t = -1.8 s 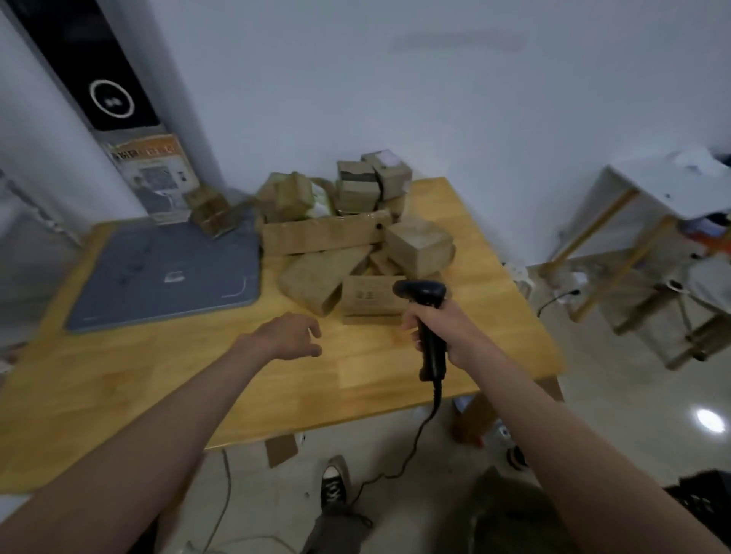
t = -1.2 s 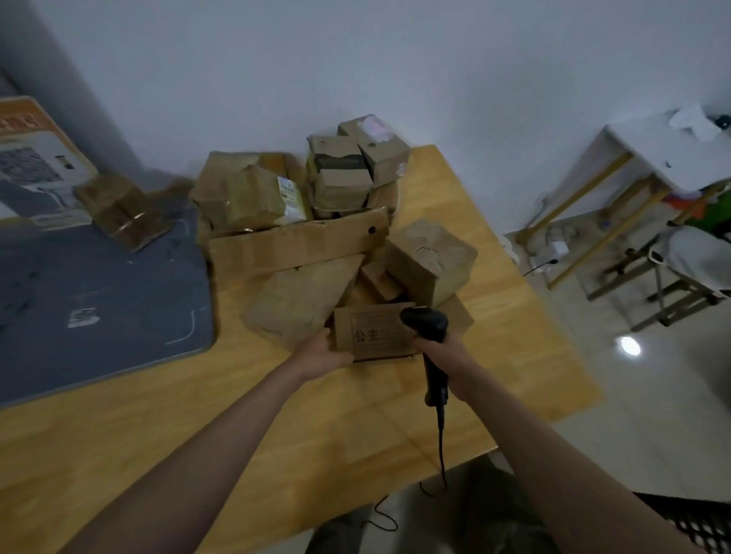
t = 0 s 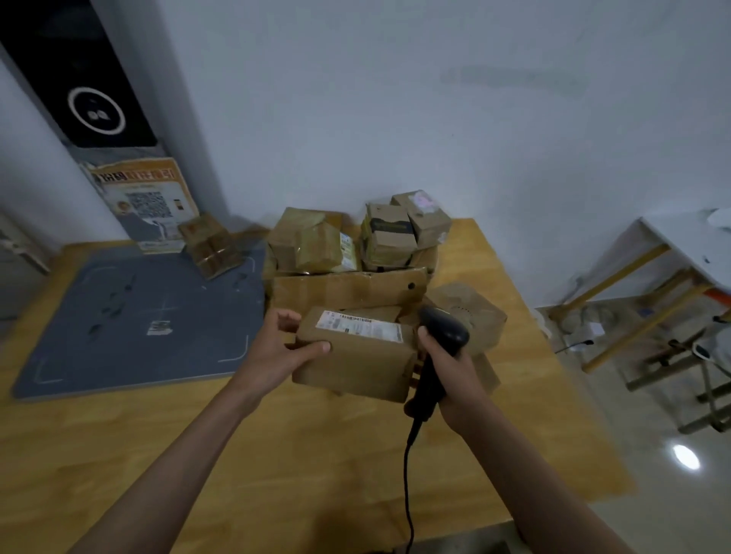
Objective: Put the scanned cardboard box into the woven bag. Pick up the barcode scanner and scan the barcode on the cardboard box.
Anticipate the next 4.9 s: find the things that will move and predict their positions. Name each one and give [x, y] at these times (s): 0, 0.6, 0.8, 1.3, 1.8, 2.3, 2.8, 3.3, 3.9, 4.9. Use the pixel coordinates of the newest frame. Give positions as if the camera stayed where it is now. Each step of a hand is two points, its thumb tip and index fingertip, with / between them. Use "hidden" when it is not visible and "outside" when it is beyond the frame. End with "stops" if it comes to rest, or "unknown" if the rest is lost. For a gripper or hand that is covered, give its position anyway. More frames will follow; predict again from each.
black barcode scanner: [439, 348] [465, 296] [454, 270] [422, 298] [428, 312] [502, 352] outside outside outside outside
cardboard box with printed characters and white label: [356, 353] [383, 301] [382, 276] [377, 279] [372, 303] [413, 357] outside outside outside hidden
left hand: [327, 341]/[305, 318] [354, 335]/[333, 251] [355, 313]/[334, 226] [353, 315]/[344, 225] [350, 340]/[335, 245] [366, 393]/[344, 277] outside/[486, 522] outside outside outside
right hand: [416, 329]/[419, 329] [436, 303]/[446, 291] [436, 292]/[440, 291] [423, 323]/[428, 307] [430, 338]/[441, 330] [464, 361]/[476, 341] outside outside outside outside

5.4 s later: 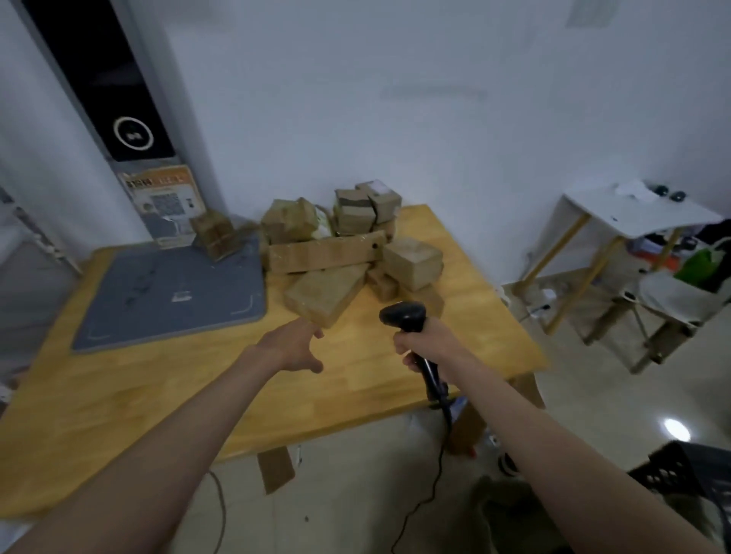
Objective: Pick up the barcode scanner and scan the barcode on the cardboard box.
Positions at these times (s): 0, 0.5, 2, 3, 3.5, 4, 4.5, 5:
black barcode scanner: [412, 328] [325, 232] [320, 204] [301, 233] [318, 225] [318, 206] [318, 202] [356, 202]
small yellow-taped box: [306, 219] [306, 219] [294, 215] [285, 225] [290, 216] [291, 203] [291, 201] [314, 210]
left hand: [325, 365]/[322, 331] [250, 295]/[249, 266] [310, 209]/[282, 207] [273, 256]/[261, 221] [269, 249]/[261, 200] [273, 232]/[262, 180] [273, 228]/[262, 174] [298, 238]/[294, 190]
right hand: [398, 345]/[398, 344] [312, 246]/[311, 245] [309, 208]/[309, 209] [286, 241]/[287, 232] [301, 238]/[301, 239] [310, 225]/[309, 232] [310, 220]/[309, 227] [341, 215]/[340, 208]

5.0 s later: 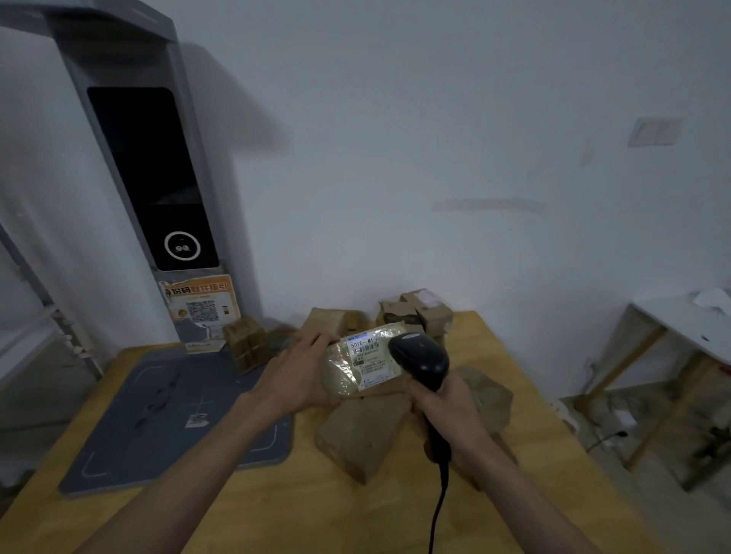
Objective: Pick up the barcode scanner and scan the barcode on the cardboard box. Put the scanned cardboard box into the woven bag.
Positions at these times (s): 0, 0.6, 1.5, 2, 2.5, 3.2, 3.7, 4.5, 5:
black barcode scanner: [424, 368] outside outside hidden outside [431, 471] [342, 363] [345, 323] [341, 326]
small yellow-taped box: [365, 360] [481, 502] outside outside hidden hidden hidden hidden hidden
left hand: [344, 403]/[343, 336] [448, 542]/[449, 452] outside outside outside [335, 515]/[330, 455] [275, 409]/[273, 378] [312, 331]/[294, 318] [321, 324]/[314, 318]
right hand: [405, 384]/[403, 374] outside/[553, 542] outside outside outside [399, 485]/[401, 477] [320, 375]/[319, 376] [334, 323]/[336, 325] [327, 327]/[331, 327]

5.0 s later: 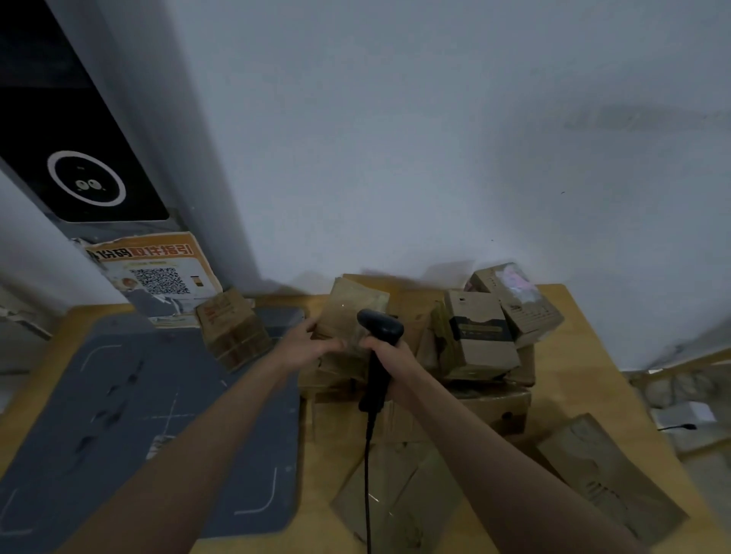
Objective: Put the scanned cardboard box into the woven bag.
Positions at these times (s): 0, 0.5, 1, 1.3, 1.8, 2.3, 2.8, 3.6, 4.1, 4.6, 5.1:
black barcode scanner: [382, 340] [415, 394] outside outside outside outside outside outside outside outside hidden
clear-taped cardboard box with 15H label: [351, 314] [345, 337] [291, 537] outside outside outside outside outside outside outside outside
left hand: [349, 341]/[337, 318] [328, 399]/[301, 330] outside/[184, 546] outside unknown
right hand: [359, 344]/[363, 337] [383, 399]/[381, 381] outside outside outside outside outside outside outside outside unknown

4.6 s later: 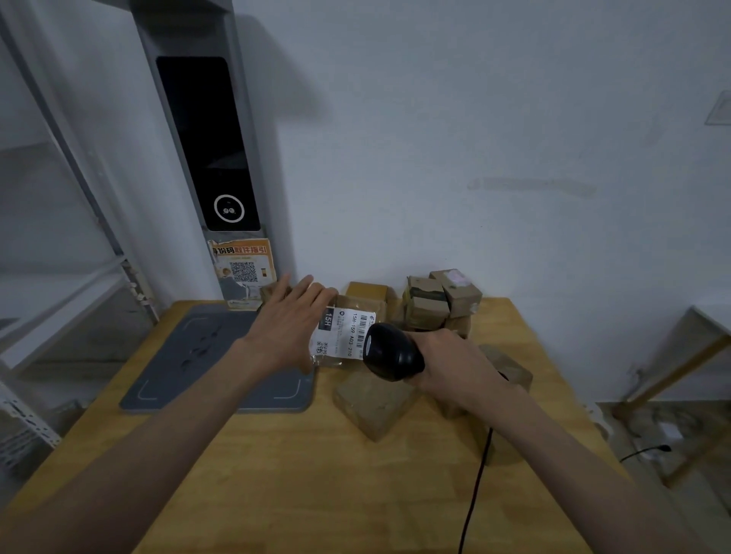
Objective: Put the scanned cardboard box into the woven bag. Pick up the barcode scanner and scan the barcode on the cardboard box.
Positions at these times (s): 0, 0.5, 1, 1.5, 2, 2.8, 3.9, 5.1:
black barcode scanner: [393, 353] [463, 342] [553, 455] outside outside outside outside [486, 461]
clear-taped cardboard box with 15H label: [344, 332] [407, 337] [478, 403] outside outside outside outside hidden
left hand: [319, 370]/[337, 288] [380, 380]/[398, 296] [445, 429]/[450, 321] outside outside outside outside [397, 453]/[401, 414]
right hand: [400, 366]/[392, 346] [436, 355]/[443, 336] [512, 446]/[523, 431] outside outside outside outside [452, 459]/[455, 465]

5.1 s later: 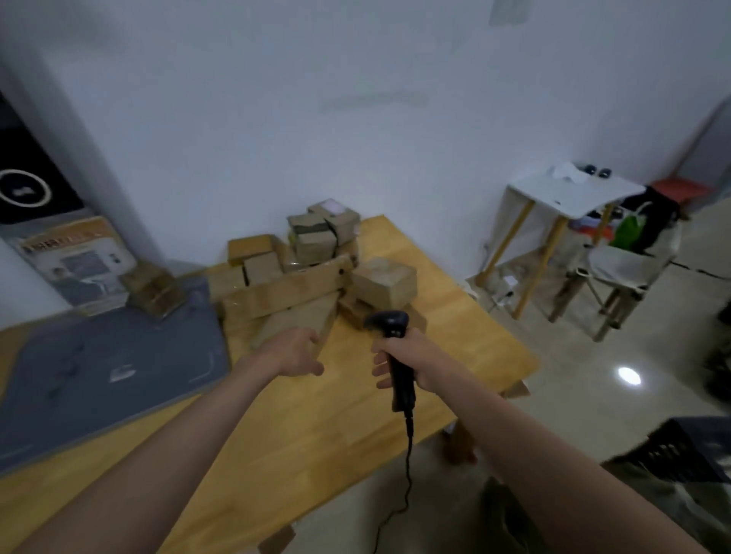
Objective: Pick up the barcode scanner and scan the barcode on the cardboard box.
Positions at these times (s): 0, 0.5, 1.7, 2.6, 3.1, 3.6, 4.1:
black barcode scanner: [395, 339] [381, 298] [417, 272] [347, 287] [331, 277] [351, 272] [365, 266]
cardboard box with handwritten label: [385, 282] [385, 282] [380, 280] [286, 294] [272, 282] [291, 275] [301, 259]
left hand: [326, 367]/[318, 336] [307, 328]/[303, 306] [371, 270]/[359, 269] [246, 309]/[238, 282] [224, 268]/[222, 263] [269, 296]/[253, 230] [299, 292]/[249, 224]
right hand: [370, 349]/[374, 353] [360, 303]/[362, 307] [403, 271]/[405, 278] [322, 291]/[328, 284] [305, 282]/[315, 271] [329, 269]/[327, 275] [343, 264]/[339, 269]

